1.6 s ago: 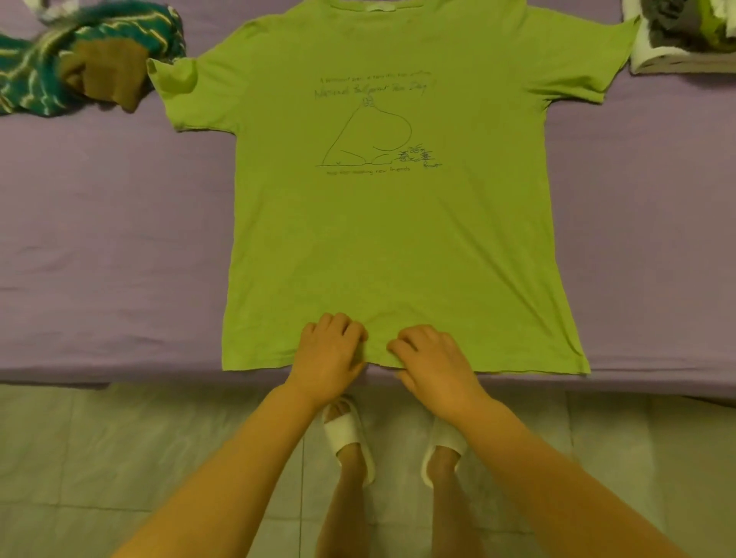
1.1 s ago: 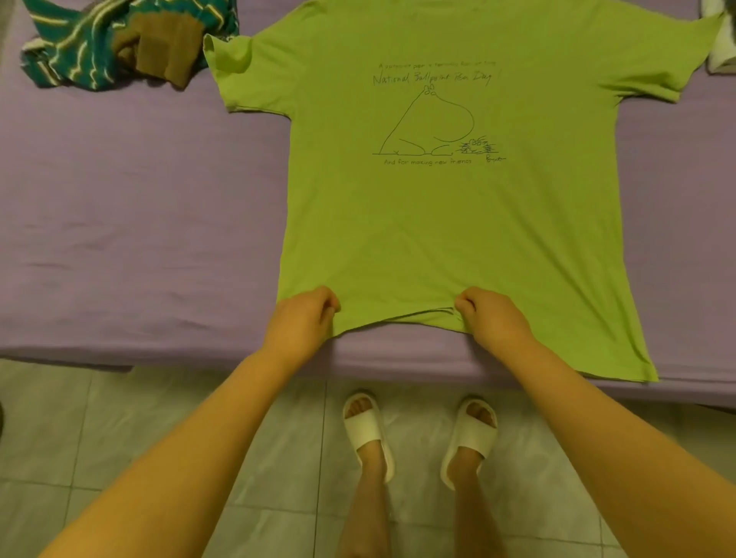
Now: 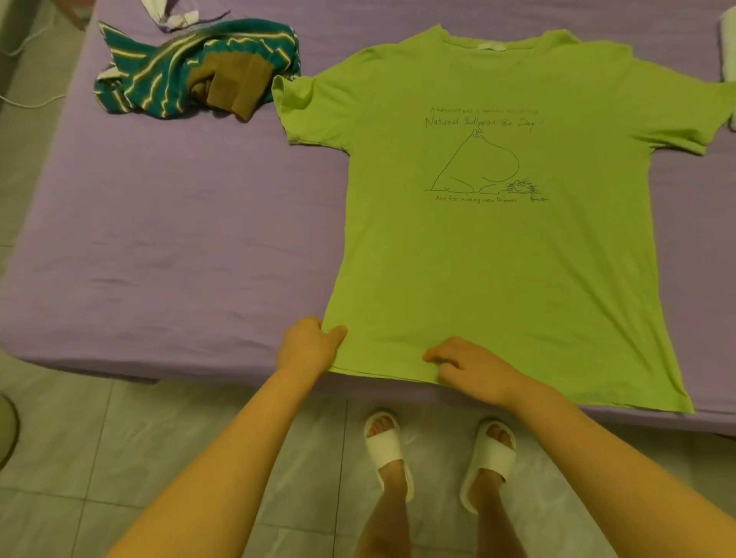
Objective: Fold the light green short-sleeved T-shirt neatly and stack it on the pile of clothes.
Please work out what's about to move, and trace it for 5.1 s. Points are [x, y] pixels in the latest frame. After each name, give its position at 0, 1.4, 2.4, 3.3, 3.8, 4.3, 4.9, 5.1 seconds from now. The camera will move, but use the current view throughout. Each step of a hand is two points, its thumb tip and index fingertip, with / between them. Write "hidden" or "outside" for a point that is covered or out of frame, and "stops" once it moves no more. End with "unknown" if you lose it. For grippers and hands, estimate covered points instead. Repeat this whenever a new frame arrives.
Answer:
light green T-shirt: [500, 213] [472, 151] [451, 96] [495, 179] [493, 176] [494, 164] [501, 167] [500, 170]
left hand: [343, 326]/[328, 339] [306, 122]/[266, 134] [331, 44]/[331, 54] [422, 138]/[432, 101] [564, 146]/[574, 123] [617, 143]/[629, 105] [587, 100]/[566, 85] [564, 101]/[547, 59]
right hand: [440, 365]/[424, 361] [391, 160]/[387, 139] [381, 80]/[380, 72] [484, 138]/[479, 112] [631, 138]/[621, 134] [680, 120]/[713, 95] [592, 161]/[586, 126] [574, 179]/[578, 141]

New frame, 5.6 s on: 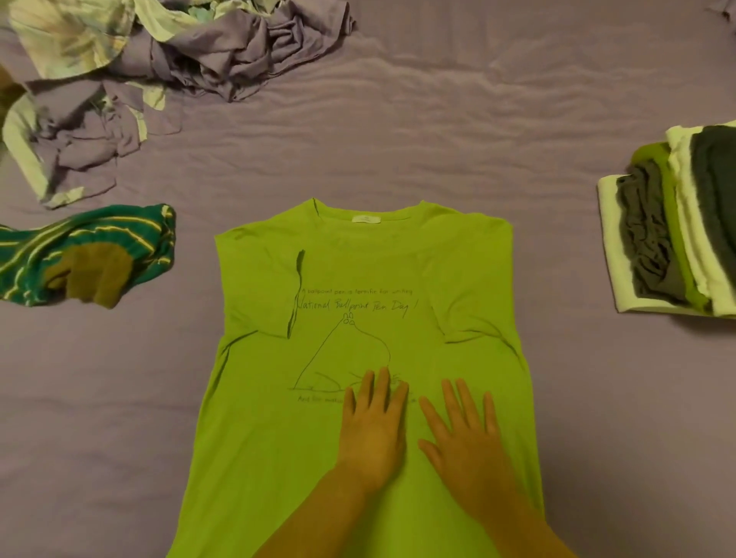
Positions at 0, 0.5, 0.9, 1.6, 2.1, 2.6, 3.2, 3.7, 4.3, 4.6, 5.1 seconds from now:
light green T-shirt: [368, 397] [364, 410] [356, 429] [354, 428] [361, 365] [362, 317] [366, 300] [353, 298] [355, 300] [369, 304] [361, 293]
left hand: [399, 416]/[400, 374] outside/[356, 546] outside outside [312, 381]/[312, 377] [307, 252]/[287, 272] [353, 278]/[354, 252] [437, 276]/[432, 238] [422, 275]/[416, 243] [353, 299]/[351, 279] [227, 235]/[235, 233]
right hand: [422, 442]/[430, 413] outside outside outside [399, 389]/[414, 386] [409, 260]/[417, 268] [395, 286]/[416, 258] [495, 235]/[497, 234] [442, 267]/[451, 254] [363, 294]/[372, 274] [293, 292]/[307, 265]

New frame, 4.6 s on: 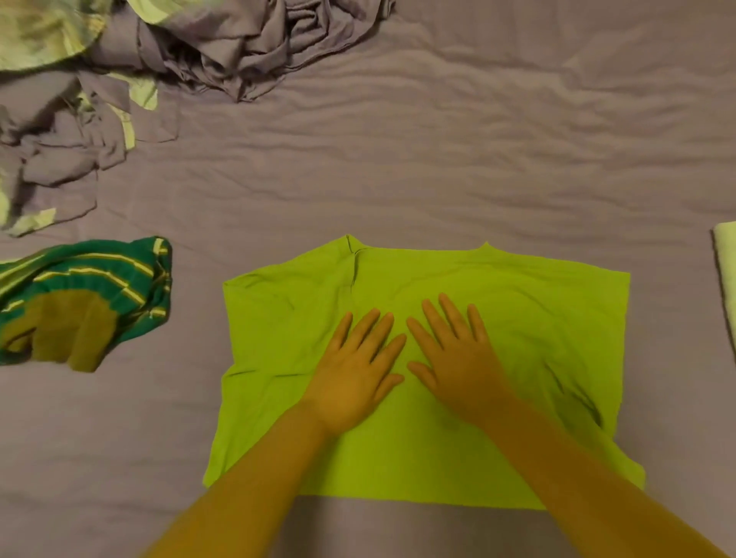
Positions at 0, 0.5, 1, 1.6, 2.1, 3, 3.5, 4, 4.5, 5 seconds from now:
light green T-shirt: [420, 380] [414, 374] [372, 369] [416, 373] [398, 373] [413, 382] [429, 372] [432, 375] [417, 382] [362, 381]
left hand: [401, 377]/[394, 342] [237, 289]/[248, 284] [250, 326]/[225, 311] [282, 430]/[278, 382] [490, 525]/[494, 473] [624, 337]/[627, 318] [625, 291]/[602, 287] [613, 316]/[630, 280] [566, 340]/[552, 324] [441, 334]/[411, 317]
right hand: [413, 368]/[419, 335] [321, 359]/[337, 321] [256, 317]/[272, 280] [334, 419]/[354, 390] [591, 481]/[588, 453] [615, 492]/[627, 461] [617, 483]/[633, 467] [619, 479]/[628, 474] [579, 414]/[590, 366] [426, 400]/[430, 345]

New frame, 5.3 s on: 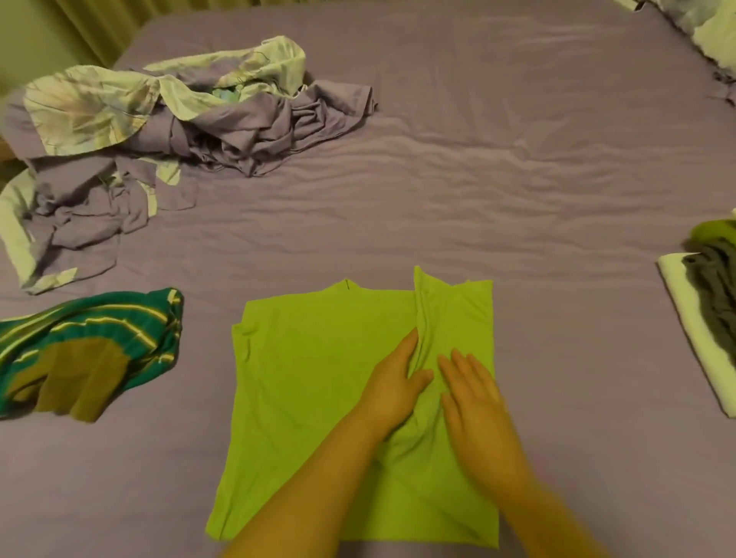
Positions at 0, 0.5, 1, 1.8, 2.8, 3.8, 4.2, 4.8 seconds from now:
light green T-shirt: [362, 414] [361, 406] [338, 414] [364, 480] outside outside outside outside
left hand: [430, 371]/[414, 328] [363, 456]/[329, 377] [250, 459]/[221, 406] outside outside outside outside unknown
right hand: [441, 390]/[436, 349] [350, 316]/[339, 308] [278, 353]/[269, 312] outside outside outside/[493, 555] outside unknown

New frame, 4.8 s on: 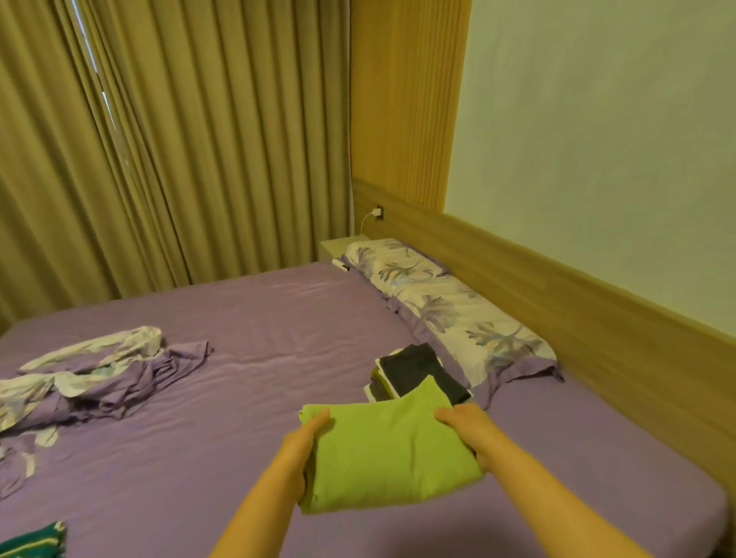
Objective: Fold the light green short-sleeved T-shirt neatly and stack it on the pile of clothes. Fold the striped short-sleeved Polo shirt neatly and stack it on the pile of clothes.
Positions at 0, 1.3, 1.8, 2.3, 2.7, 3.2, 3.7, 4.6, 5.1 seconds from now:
light green T-shirt: [385, 451] [420, 380] [415, 380] stops
green striped polo shirt: [32, 543] [32, 543] [32, 543] [32, 543] [32, 543] [32, 543] [32, 543] [32, 543] outside
left hand: [333, 414]/[334, 428] [397, 377]/[382, 363] [392, 377]/[381, 372] [388, 403]/[384, 410] [353, 504]/[335, 518] outside unknown
right hand: [436, 416]/[438, 427] [443, 370]/[444, 352] [434, 371]/[430, 365] [425, 389]/[422, 388] [378, 463]/[368, 456] outside outside outside outside

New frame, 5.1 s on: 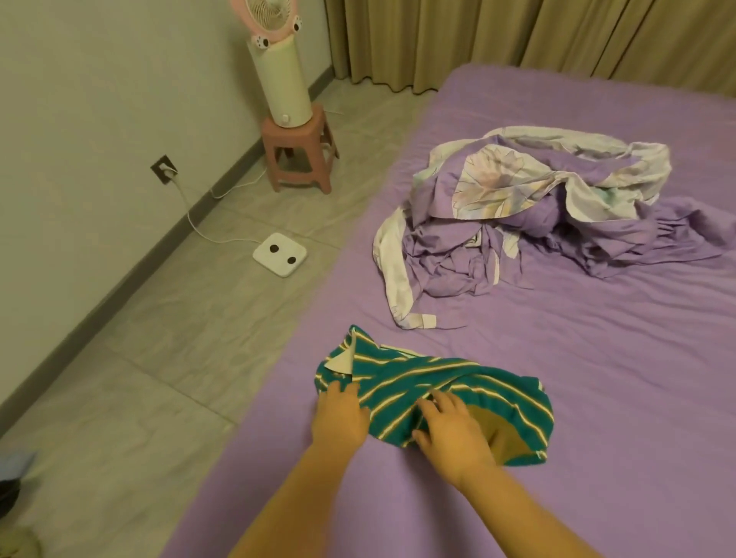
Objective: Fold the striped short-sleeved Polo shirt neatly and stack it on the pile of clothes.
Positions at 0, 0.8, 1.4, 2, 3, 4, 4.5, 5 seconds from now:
green striped polo shirt: [435, 397] [483, 378] outside hidden hidden hidden hidden hidden
left hand: [362, 402]/[355, 383] [438, 295]/[433, 309] unknown
right hand: [412, 424]/[415, 389] [563, 369]/[559, 371] unknown

